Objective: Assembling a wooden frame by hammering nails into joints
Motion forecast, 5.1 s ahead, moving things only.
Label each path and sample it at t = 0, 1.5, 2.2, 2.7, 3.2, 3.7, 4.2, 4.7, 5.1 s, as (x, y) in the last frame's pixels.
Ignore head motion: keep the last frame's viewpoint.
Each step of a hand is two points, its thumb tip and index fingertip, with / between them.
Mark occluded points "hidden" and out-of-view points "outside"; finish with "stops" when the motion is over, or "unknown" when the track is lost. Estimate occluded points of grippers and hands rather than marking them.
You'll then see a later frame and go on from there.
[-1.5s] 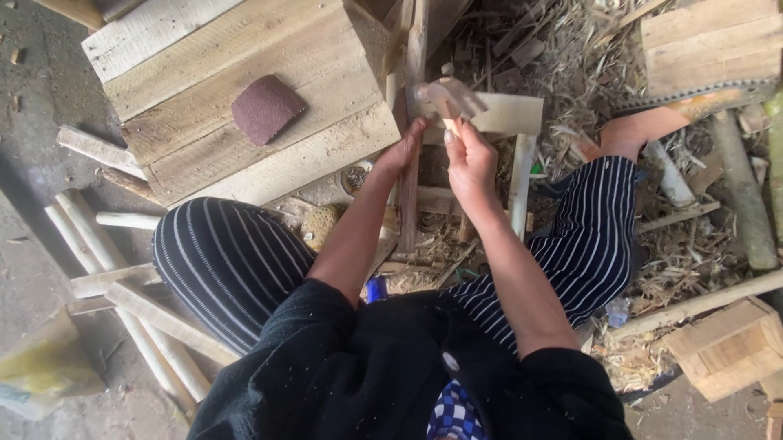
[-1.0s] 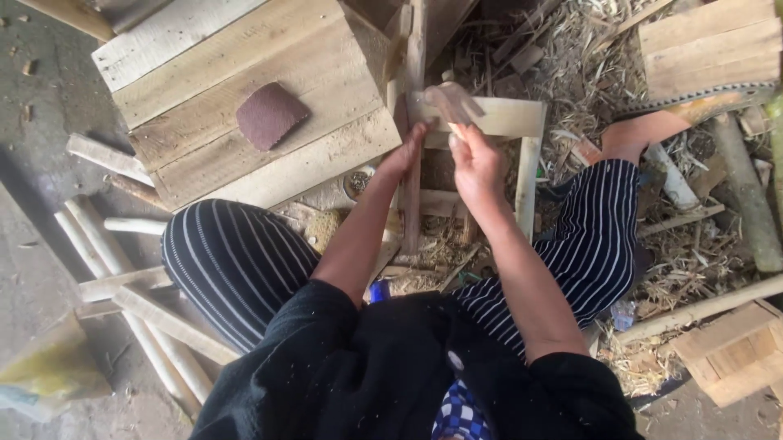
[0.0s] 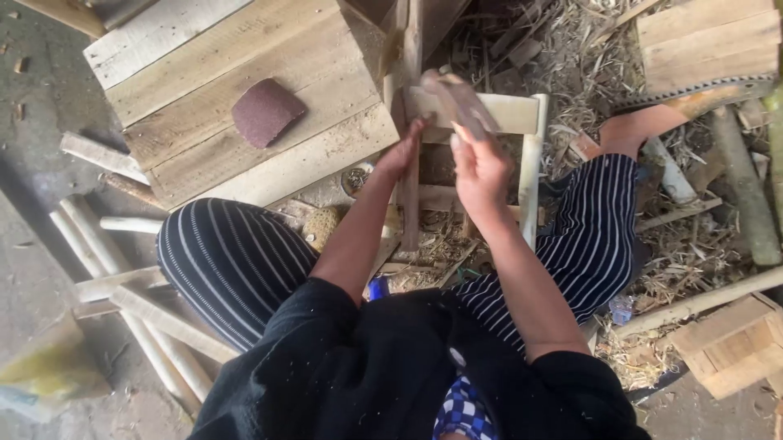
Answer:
claw hammer with black and orange grip: (465, 132) (587, 216) (549, 252) (547, 252) (602, 197) (634, 192) (652, 239) (638, 207) (655, 206)
wooden frame of poles and slats: (467, 164) (465, 154) (457, 155) (468, 154) (485, 143) (509, 145) (507, 147) (502, 147) (490, 145)
left hand: (404, 116)/(440, 116) (418, 94)/(402, 77) (402, 95)/(408, 78) (418, 87)/(416, 82) (417, 102)/(410, 108) (457, 129)/(447, 128) (438, 113)/(436, 119) (410, 130)/(430, 138) (453, 160)/(456, 157)
right hand: (459, 138)/(456, 130) (588, 177)/(595, 170) (533, 231)/(546, 222) (529, 235)/(537, 213) (586, 180)/(597, 159) (634, 168)/(644, 154) (673, 205)/(677, 205) (651, 179)/(659, 177) (675, 183)/(668, 183)

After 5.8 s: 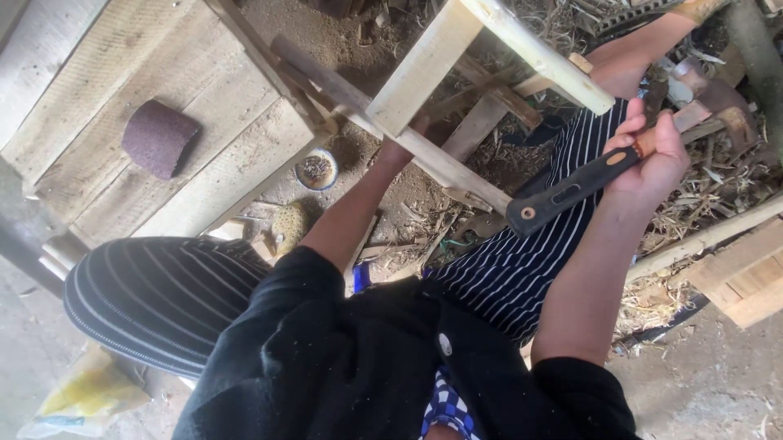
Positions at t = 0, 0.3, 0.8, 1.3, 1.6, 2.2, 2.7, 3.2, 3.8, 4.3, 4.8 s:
claw hammer with black and orange grip: (634, 152) (632, 155) (615, 167) (629, 189) (560, 257) (425, 252) (419, 256) stops
wooden frame of poles and slats: (448, 105) (451, 108) (451, 122) (454, 118) (456, 118) (453, 110) (452, 104) (455, 98) stops
thin nail: hidden hidden hidden hidden (371, 144) (372, 142) (374, 138) (396, 139) (393, 140) (408, 125) hidden
left hand: (411, 125)/(411, 104) (399, 132)/(397, 127) (361, 129)/(362, 121) (368, 130)/(372, 121) (362, 127)/(370, 106) (366, 120)/(376, 106) (364, 118)/(368, 101) (402, 144)/(406, 139) (399, 150)/(402, 139) (414, 137)/(415, 136) (412, 129)/(405, 132)
right hand: (668, 115)/(649, 102) (661, 121)/(649, 113) (649, 126)/(639, 124) (671, 145)/(670, 128) (546, 246)/(535, 224) (413, 242)/(411, 232) (413, 154)/(424, 135) (413, 140)/(417, 126) (417, 143)/(419, 126) (419, 134)/(425, 126) (408, 141)/(415, 126)

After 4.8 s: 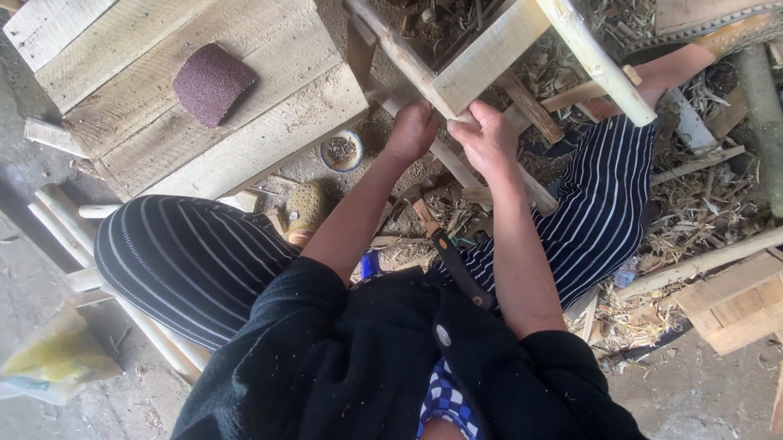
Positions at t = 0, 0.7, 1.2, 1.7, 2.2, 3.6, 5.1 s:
claw hammer with black and orange grip: (438, 238) (438, 238) (438, 238) (438, 238) (438, 238) (438, 238) (512, 216)
left hand: (447, 118)/(439, 120) (448, 115)/(452, 99) (427, 73)/(450, 84) (435, 73)/(458, 82) (435, 85)/(447, 74) (428, 69)/(455, 93) (437, 73)/(451, 83)
right hand: (449, 125)/(456, 112) (461, 118)/(468, 80) (462, 121)/(462, 89) (461, 112)/(463, 90) (465, 110)/(466, 90) (464, 120)/(466, 100) (521, 171)/(501, 180)

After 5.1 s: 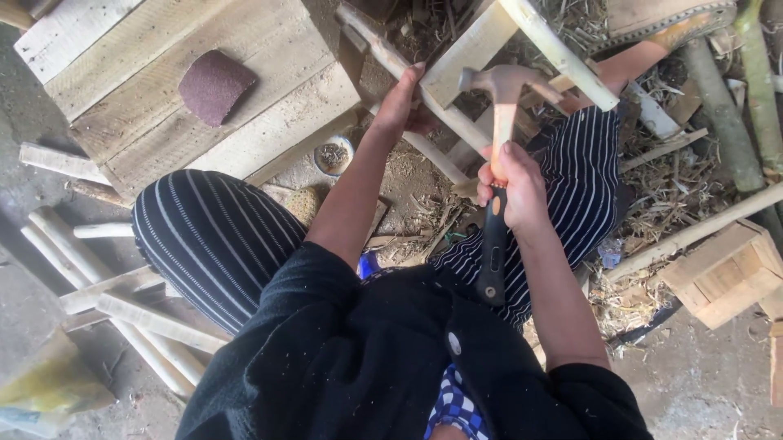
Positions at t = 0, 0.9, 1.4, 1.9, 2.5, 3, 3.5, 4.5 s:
claw hammer with black and orange grip: (498, 183) (476, 173) (475, 173) (474, 174) (485, 174) (476, 168) (480, 152) (441, 227)
wooden frame of poles and slats: (487, 88) (488, 75) (491, 72) (492, 76) (488, 86) (490, 89) (489, 84) (491, 91)
left hand: (419, 62)/(432, 77) (419, 60)/(442, 94) (415, 60)/(436, 94) (416, 56)/(435, 94) (420, 55)/(437, 97) (418, 58)/(442, 97) (415, 55)/(440, 98) (420, 57)/(431, 87)
right hand: (502, 145)/(485, 155) (472, 141)/(460, 150) (471, 140)/(458, 152) (469, 139)/(457, 153) (482, 139)/(470, 150) (472, 131)/(460, 143) (476, 142)/(471, 156) (437, 226)/(424, 204)

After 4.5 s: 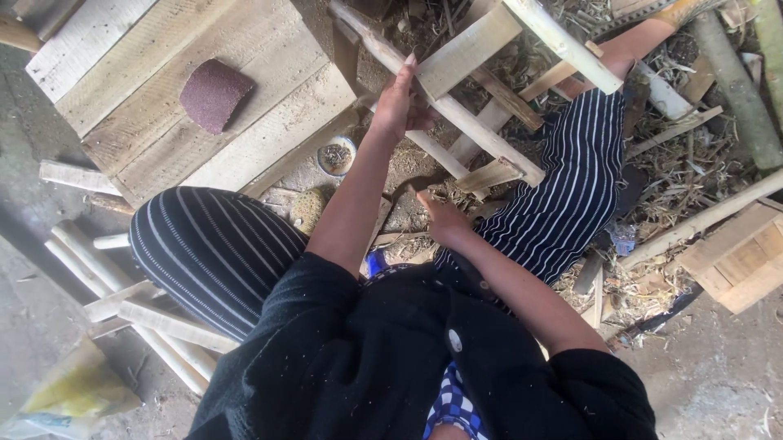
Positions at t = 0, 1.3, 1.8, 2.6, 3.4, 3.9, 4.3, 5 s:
wooden frame of poles and slats: (485, 88) (479, 98) (477, 90) (478, 78) (477, 70) (479, 68) (478, 71) (472, 75)
left hand: (411, 59)/(425, 88) (401, 96)/(410, 96) (412, 86)/(418, 92) (415, 60)/(417, 71) (413, 52)/(422, 59) (417, 49)/(423, 69) (416, 25)/(416, 49) (453, 42)/(431, 50)
right hand: (440, 226)/(426, 204) (512, 37)/(513, 34) (516, 15)/outside outside outside outside outside outside

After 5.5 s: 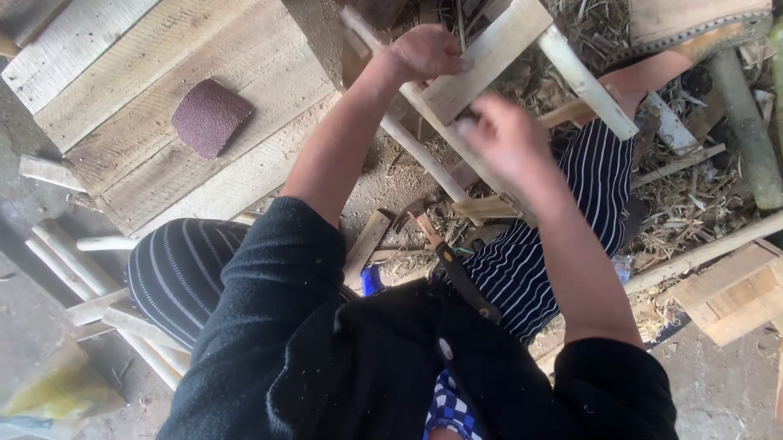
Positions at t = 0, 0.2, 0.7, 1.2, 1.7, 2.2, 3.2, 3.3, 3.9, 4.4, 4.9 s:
claw hammer with black and orange grip: (443, 252) (443, 252) (446, 251) (447, 253) (499, 226) (492, 203) (497, 203) (477, 200) (483, 199) (474, 189) (476, 186)
left hand: (471, 64)/(441, 70) (479, 64)/(444, 77) (477, 66)/(444, 77) (477, 70)/(455, 60) (461, 63)/(467, 55) (438, 61)/(474, 72) (447, 89)/(420, 78) (445, 85)/(424, 85) (448, 85)/(410, 85) (452, 82)/(416, 78) (449, 80)/(420, 86)
right hand: (471, 123)/(473, 110) (454, 179)/(470, 128) (419, 235)/(421, 219) (443, 258)/(430, 233) (489, 222)/(482, 192) (482, 194)/(478, 169) (486, 194)/(481, 167) (471, 191)/(464, 166) (475, 191)/(465, 165) (461, 192)/(471, 153) (463, 195)/(471, 158)

